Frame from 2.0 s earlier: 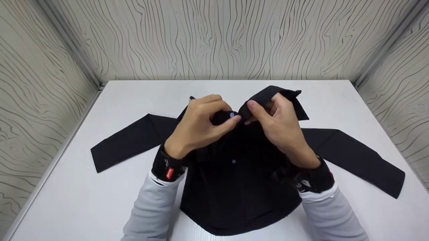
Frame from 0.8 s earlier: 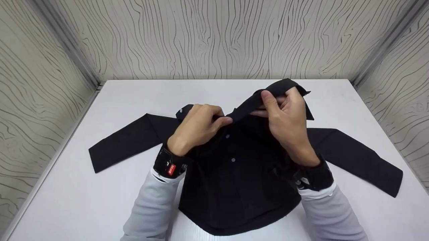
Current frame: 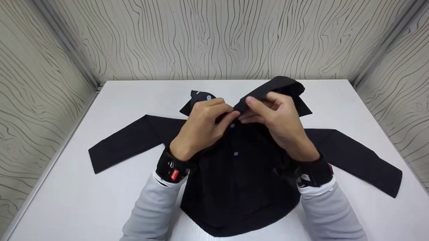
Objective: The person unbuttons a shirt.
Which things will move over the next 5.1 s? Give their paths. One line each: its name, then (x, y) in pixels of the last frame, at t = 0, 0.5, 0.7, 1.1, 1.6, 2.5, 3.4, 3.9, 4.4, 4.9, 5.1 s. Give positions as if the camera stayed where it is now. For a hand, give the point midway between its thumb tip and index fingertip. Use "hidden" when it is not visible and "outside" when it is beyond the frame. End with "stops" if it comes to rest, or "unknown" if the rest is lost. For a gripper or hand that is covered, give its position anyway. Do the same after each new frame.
left hand: (241, 120) (239, 124) (240, 123) (245, 120) (243, 124) (248, 124) (224, 130) (236, 137) (231, 120) (237, 122) (238, 122)
right hand: (253, 107) (249, 113) (248, 112) (249, 113) (245, 115) (246, 112) (264, 100) (267, 100) (278, 92) (244, 114) (246, 114)

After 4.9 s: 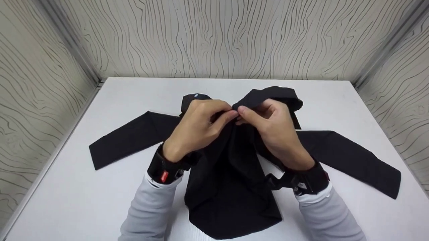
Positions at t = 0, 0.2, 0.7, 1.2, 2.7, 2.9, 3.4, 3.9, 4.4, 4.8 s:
left hand: (240, 121) (241, 121) (245, 124) (246, 129) (241, 131) (237, 129) (235, 121) (236, 120) (243, 124) (242, 124)
right hand: (246, 113) (249, 114) (248, 118) (245, 119) (273, 98) (276, 97) (287, 90) (255, 109) (248, 115) (247, 114)

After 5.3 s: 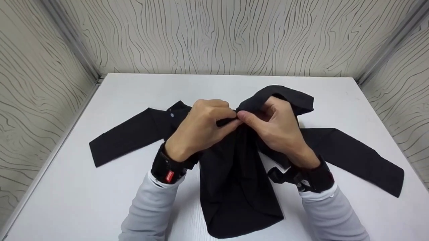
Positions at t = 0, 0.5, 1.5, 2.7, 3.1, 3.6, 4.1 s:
left hand: (241, 128) (246, 129) (243, 127) (222, 177) (195, 107) (196, 119) (206, 98)
right hand: (245, 118) (246, 116) (253, 109) (307, 161) (285, 111) (276, 129) (269, 121)

